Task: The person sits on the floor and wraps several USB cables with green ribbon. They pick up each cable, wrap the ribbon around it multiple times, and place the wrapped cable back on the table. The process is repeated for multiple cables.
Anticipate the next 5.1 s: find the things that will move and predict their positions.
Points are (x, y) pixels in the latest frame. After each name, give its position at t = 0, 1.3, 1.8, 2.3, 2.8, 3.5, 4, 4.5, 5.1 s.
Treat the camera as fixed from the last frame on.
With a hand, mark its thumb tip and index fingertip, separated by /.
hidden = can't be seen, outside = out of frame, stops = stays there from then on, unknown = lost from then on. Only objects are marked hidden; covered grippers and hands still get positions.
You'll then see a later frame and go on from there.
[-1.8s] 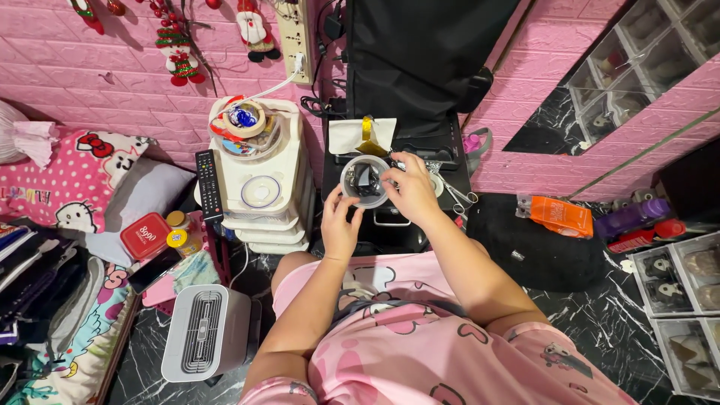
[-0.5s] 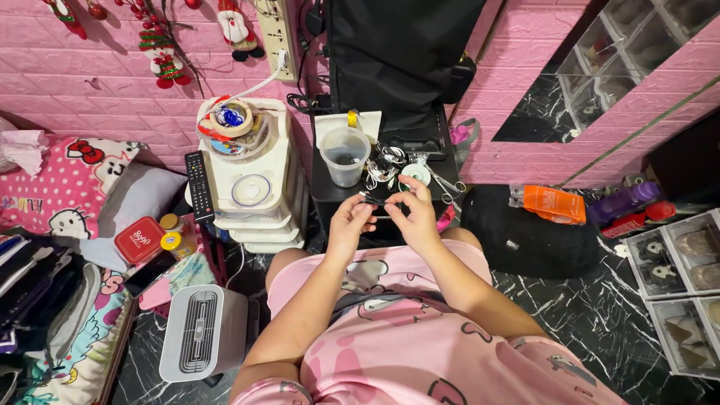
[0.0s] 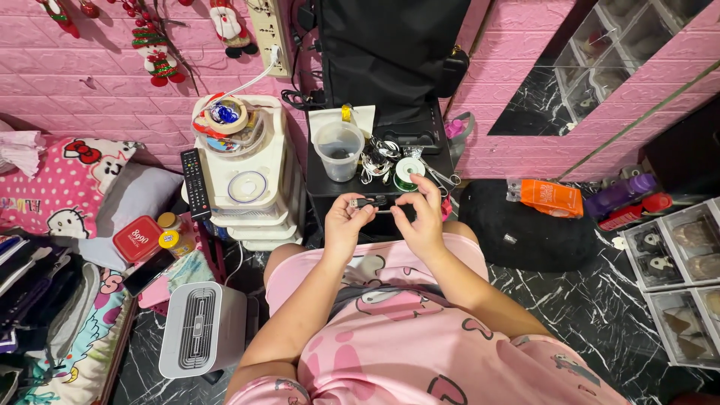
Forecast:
short black USB cable: (366, 202) (372, 210) (369, 210) (357, 202) (371, 210) (337, 189) (335, 181) stops
left hand: (369, 208)/(363, 199) (381, 214)/(378, 202) (375, 212)/(371, 206) (362, 204)/(365, 200) (372, 208)/(376, 208) (332, 187)/(334, 189) (348, 194)/(342, 200) (402, 202)/(396, 190) (413, 197)/(407, 187)
right hand: (392, 208)/(399, 201) (392, 208)/(395, 204) (390, 205)/(394, 201) (457, 200)/(458, 197) (400, 216)/(399, 201) (389, 211)/(385, 208) (414, 201)/(411, 198) (428, 185)/(413, 166) (423, 181)/(414, 163)

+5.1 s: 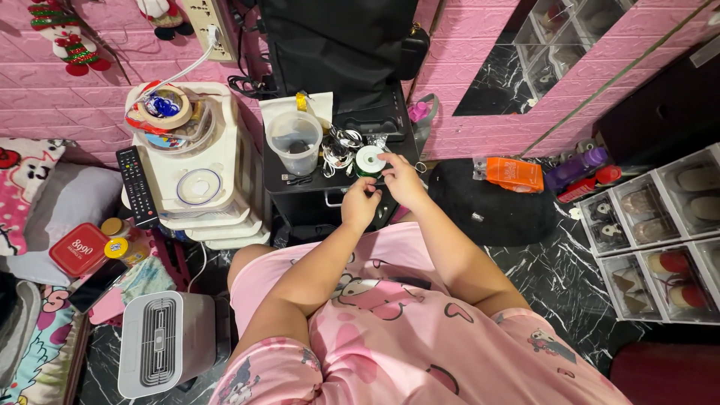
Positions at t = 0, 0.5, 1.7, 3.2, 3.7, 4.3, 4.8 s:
silver metal scissors: (409, 173) (409, 173) (409, 173) (407, 174) (395, 208) (391, 206) (410, 170)
left hand: (380, 192)/(374, 182) (379, 191)/(376, 182) (368, 198)/(356, 180) (367, 197)/(363, 193) (364, 198)/(361, 196) (362, 199)/(358, 197) (366, 169)/(363, 166)
right hand: (389, 175)/(380, 157) (386, 177)/(384, 154) (376, 162)/(379, 154) (413, 195)/(422, 180) (404, 221)/(401, 223) (397, 220)/(399, 225) (421, 192)/(425, 183)

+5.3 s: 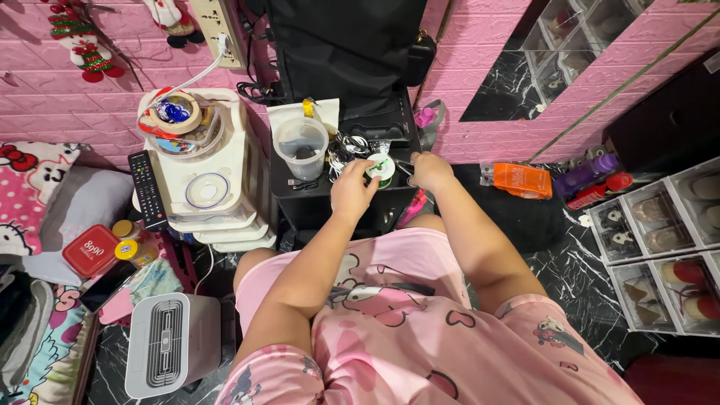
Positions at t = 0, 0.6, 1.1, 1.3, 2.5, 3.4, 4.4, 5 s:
short black USB cable: (304, 185) (306, 189) (304, 204) (356, 228) (348, 239) (319, 220) (328, 225) (339, 236)
left hand: (378, 179)/(373, 166) (301, 196)/(294, 181) (314, 202)/(308, 197) (347, 232)/(345, 225) (345, 231)/(355, 237) (314, 210)/(322, 211) (316, 211)/(325, 216) (335, 225)/(349, 222)
right hand: (413, 184)/(414, 163) (393, 208)/(388, 211) (367, 248)/(364, 249) (368, 230)/(363, 223) (356, 243)/(353, 247) (353, 260)/(353, 270) (354, 255)/(346, 260) (354, 251)/(353, 255)

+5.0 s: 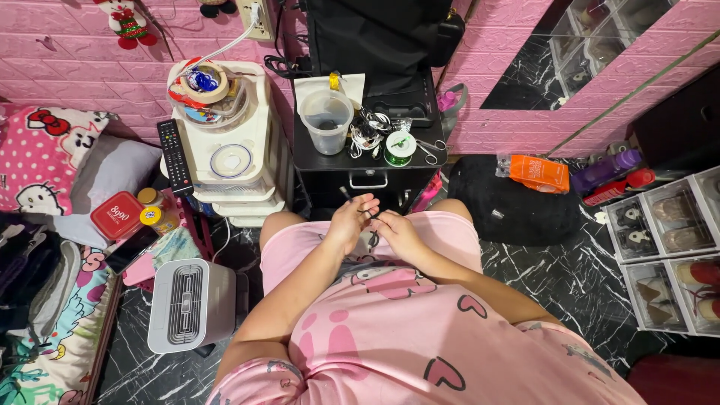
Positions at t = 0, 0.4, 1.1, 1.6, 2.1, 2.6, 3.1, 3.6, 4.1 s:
short black USB cable: (360, 209) (355, 216) (366, 209) (365, 211) (378, 207) (381, 210) (378, 201) stops
left hand: (356, 198)/(370, 196) (347, 190)/(360, 202) (354, 195)/(366, 200) (352, 190)/(361, 200) (373, 211)/(380, 214) (375, 211)/(384, 211) (363, 197)/(374, 195) (369, 201)/(372, 194) (366, 199)/(370, 188)
right hand: (375, 223)/(373, 227) (373, 239)/(370, 242) (394, 205)/(389, 212) (383, 220)/(382, 222) (389, 202)/(384, 203) (385, 204)/(385, 198) (389, 205)/(391, 200) (387, 207)/(386, 200) (392, 198)/(393, 196)

